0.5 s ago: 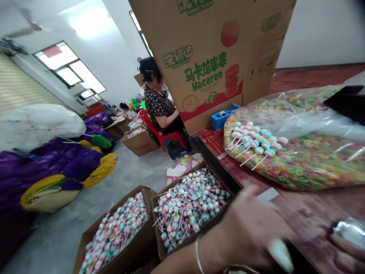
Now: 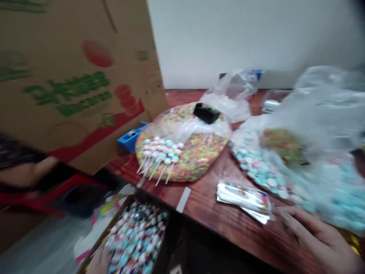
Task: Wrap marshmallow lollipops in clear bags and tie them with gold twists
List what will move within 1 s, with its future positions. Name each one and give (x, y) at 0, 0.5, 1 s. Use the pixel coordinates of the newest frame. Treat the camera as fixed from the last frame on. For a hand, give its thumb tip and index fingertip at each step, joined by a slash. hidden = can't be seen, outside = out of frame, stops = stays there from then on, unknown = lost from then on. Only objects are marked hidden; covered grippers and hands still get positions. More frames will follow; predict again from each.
right hand: (289, 218)/(280, 210) (259, 188)/(258, 189) (304, 187)/(295, 179)

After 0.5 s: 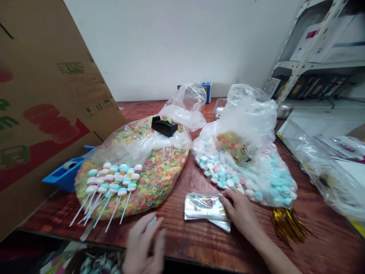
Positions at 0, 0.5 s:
left hand: (172, 231)/(172, 214) (222, 221)/(217, 202)
right hand: (221, 197)/(220, 198) (248, 190)/(242, 183)

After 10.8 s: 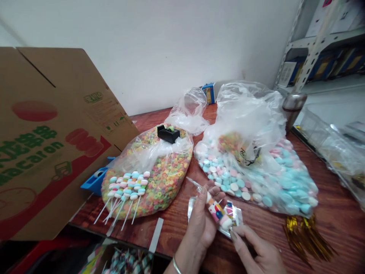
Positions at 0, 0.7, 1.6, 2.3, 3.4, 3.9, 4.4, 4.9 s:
pastel marshmallow lollipop: (217, 211) (218, 204) (214, 202) (214, 207) (217, 195) (224, 194) (229, 208) (228, 189)
clear printed wrapper bag: (212, 205) (214, 197) (211, 199) (211, 203) (217, 195) (223, 193) (228, 206) (228, 189)
left hand: (209, 191)/(215, 186) (211, 193)/(216, 189) (208, 190)/(212, 192) (209, 191)/(211, 195) (227, 206)/(235, 208) (231, 208)/(238, 204) (249, 238)/(249, 235) (246, 209)/(239, 204)
right hand: (231, 236)/(228, 241) (235, 230)/(233, 242) (240, 232)/(236, 243) (238, 236)/(236, 247) (235, 229)/(227, 218) (238, 215)/(235, 225) (246, 231)/(236, 239) (345, 248)/(337, 243)

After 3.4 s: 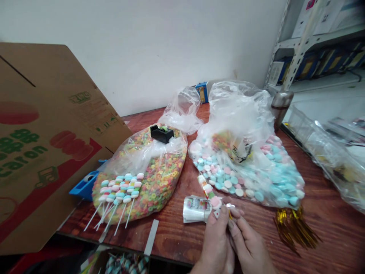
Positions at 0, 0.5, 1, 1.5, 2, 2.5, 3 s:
pastel marshmallow lollipop: (211, 194) (218, 192) (223, 206) (222, 188) (235, 192) (242, 193) (255, 201)
clear printed wrapper bag: (211, 194) (217, 191) (222, 205) (222, 188) (235, 191) (242, 192) (263, 200)
left hand: (221, 204)/(228, 206) (224, 206)/(231, 201) (241, 234)/(242, 231) (239, 206)/(233, 202) (244, 206)/(239, 200) (242, 207)/(241, 200) (248, 210)/(255, 204)
right hand: (229, 226)/(222, 216) (231, 212)/(229, 222) (238, 228)/(230, 236) (329, 236)/(323, 232) (334, 230)/(326, 234) (334, 226)/(329, 222) (276, 224)/(271, 234)

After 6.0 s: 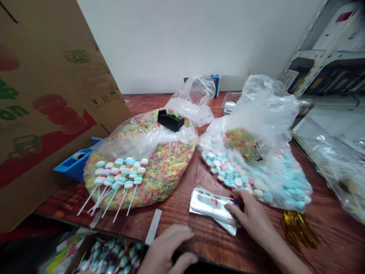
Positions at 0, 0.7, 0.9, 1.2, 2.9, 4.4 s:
clear printed wrapper bag: (214, 203) (231, 208) (232, 198) (229, 204) (102, 238) (184, 202)
pastel marshmallow lollipop: (141, 171) (141, 171) (141, 171) (141, 171) (136, 179) hidden
left hand: (192, 255)/(193, 237) (243, 223)/(250, 212) (234, 199)/(236, 199) (234, 203)/(228, 198) (81, 236)/(80, 240) (188, 193)/(188, 195)
right hand: (229, 201)/(231, 197) (262, 204)/(255, 200) (257, 206)/(255, 187) (246, 212)/(242, 219) (133, 200)/(132, 206) unknown

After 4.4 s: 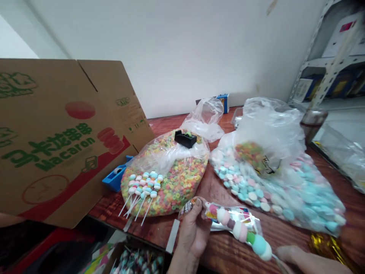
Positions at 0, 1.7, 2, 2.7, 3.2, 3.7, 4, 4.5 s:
clear printed wrapper bag: (198, 209) (231, 199) (237, 200) (242, 206) (246, 202) (239, 210) (243, 203) (244, 206)
pastel marshmallow lollipop: hidden hidden (255, 226) (255, 214) (255, 207) (250, 219) (254, 211) (255, 212)
left hand: (201, 200)/(201, 202) (237, 197)/(242, 200) (243, 196)/(247, 202) (248, 203)/(251, 199) (252, 204)/(258, 205) (235, 191)/(239, 195) (247, 200)/(255, 205) (247, 200)/(253, 202)

